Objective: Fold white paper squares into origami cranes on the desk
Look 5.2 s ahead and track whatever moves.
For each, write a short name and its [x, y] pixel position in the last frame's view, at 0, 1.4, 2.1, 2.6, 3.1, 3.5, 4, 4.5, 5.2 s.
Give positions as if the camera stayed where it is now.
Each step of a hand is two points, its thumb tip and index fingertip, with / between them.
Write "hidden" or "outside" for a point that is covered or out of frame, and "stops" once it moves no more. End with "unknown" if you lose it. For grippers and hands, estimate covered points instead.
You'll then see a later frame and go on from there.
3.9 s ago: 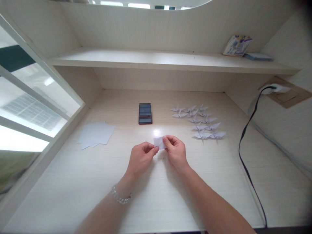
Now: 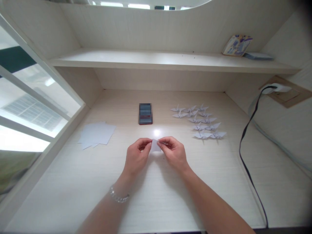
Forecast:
small folded white origami paper: [155, 146] [157, 151] [157, 154] stops
left hand: [152, 144]/[153, 143] [154, 147]/[154, 146] [155, 148]/[155, 148] [155, 148]/[156, 149] [155, 149]/[155, 151] [154, 148]/[154, 148] [154, 148]/[155, 150] [154, 149]/[155, 151] [154, 149]/[156, 148]
right hand: [160, 143]/[159, 143] [160, 151]/[157, 147] [160, 148]/[156, 147] [160, 150]/[157, 151] [160, 151]/[157, 154] [159, 149]/[156, 150] [160, 151]/[157, 152] [160, 152]/[158, 154] [160, 149]/[157, 150]

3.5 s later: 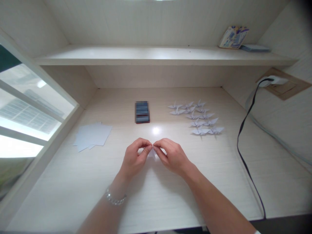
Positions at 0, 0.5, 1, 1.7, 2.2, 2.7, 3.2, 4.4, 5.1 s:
small folded white origami paper: [153, 154] [153, 154] [152, 156] [154, 155] [153, 154] [153, 156] [154, 151] [153, 146] [154, 144]
left hand: [151, 147]/[152, 147] [151, 147]/[152, 149] [152, 148]/[153, 150] [152, 148]/[154, 147] [153, 148]/[151, 146] [152, 150]/[153, 148] [153, 148]/[150, 142] [153, 147]/[150, 140] [154, 140]/[153, 140]
right hand: [157, 148]/[153, 149] [157, 150]/[154, 151] [157, 151]/[156, 153] [157, 148]/[154, 149] [155, 149]/[153, 149] [156, 151]/[154, 151] [159, 143]/[156, 146] [153, 146]/[155, 145] [159, 137]/[158, 141]

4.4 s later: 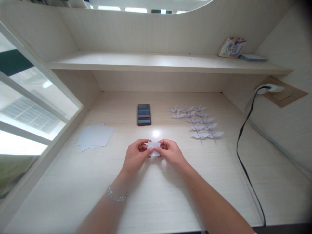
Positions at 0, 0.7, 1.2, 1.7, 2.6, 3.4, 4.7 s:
small folded white origami paper: [154, 148] [156, 146] [156, 148] [156, 152] [155, 152] [157, 155] [156, 151]
left hand: [154, 148]/[152, 142] [155, 142]/[154, 142] [155, 144]/[155, 143] [155, 147]/[155, 146] [152, 147]/[154, 146] [155, 150]/[158, 151] [153, 145]/[154, 142]
right hand: [155, 148]/[156, 147] [161, 140]/[159, 143] [158, 144]/[158, 145] [157, 148]/[156, 148] [158, 148]/[156, 146] [160, 147]/[158, 149] [159, 150]/[157, 148]

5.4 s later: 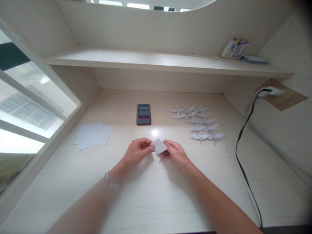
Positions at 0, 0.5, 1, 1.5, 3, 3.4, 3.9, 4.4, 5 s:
small folded white origami paper: [159, 146] [158, 144] [156, 151] [156, 155] [156, 158] [156, 156] stops
left hand: [155, 149]/[155, 147] [156, 148]/[155, 139] [155, 147]/[156, 146] [155, 150]/[156, 149] [155, 153]/[157, 153] [154, 150]/[157, 150] [153, 149]/[155, 146] [154, 146]/[154, 143] [155, 147]/[155, 143]
right hand: [164, 141]/[159, 147] [161, 144]/[160, 148] [159, 148]/[160, 151] [159, 151]/[156, 148] stops

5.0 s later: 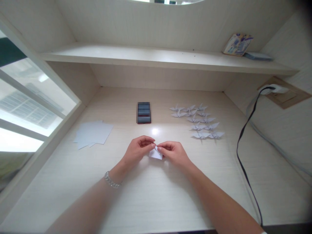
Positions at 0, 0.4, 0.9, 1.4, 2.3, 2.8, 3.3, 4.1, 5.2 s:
right hand: [159, 149]/[155, 148] [159, 150]/[154, 148] [157, 150]/[154, 150] [157, 149]/[156, 150] [156, 150]/[155, 149] [156, 149]/[155, 149] [155, 151]/[156, 154] stops

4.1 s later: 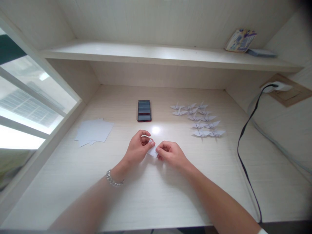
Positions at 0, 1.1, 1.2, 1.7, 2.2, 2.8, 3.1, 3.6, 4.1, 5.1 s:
small folded white origami paper: [153, 151] [154, 151] [155, 150] [155, 151] [157, 154] [157, 153] [156, 150] [157, 146] [160, 154] [159, 142]
left hand: [155, 143]/[150, 136] [156, 143]/[152, 136] [155, 141]/[152, 134] [156, 143]/[156, 146] [160, 144]/[158, 147] [160, 144]/[158, 148] [154, 140]/[153, 142] [155, 141]/[155, 142] [154, 151]/[155, 154] [157, 145]/[158, 144]
right hand: [156, 149]/[157, 153] [158, 147]/[158, 151] [158, 147]/[159, 151] [160, 147]/[159, 151] [161, 149]/[162, 152] [160, 148]/[161, 151] [162, 151]/[164, 153] [162, 142]/[162, 145] [164, 148]/[164, 150] [165, 139]/[164, 142]

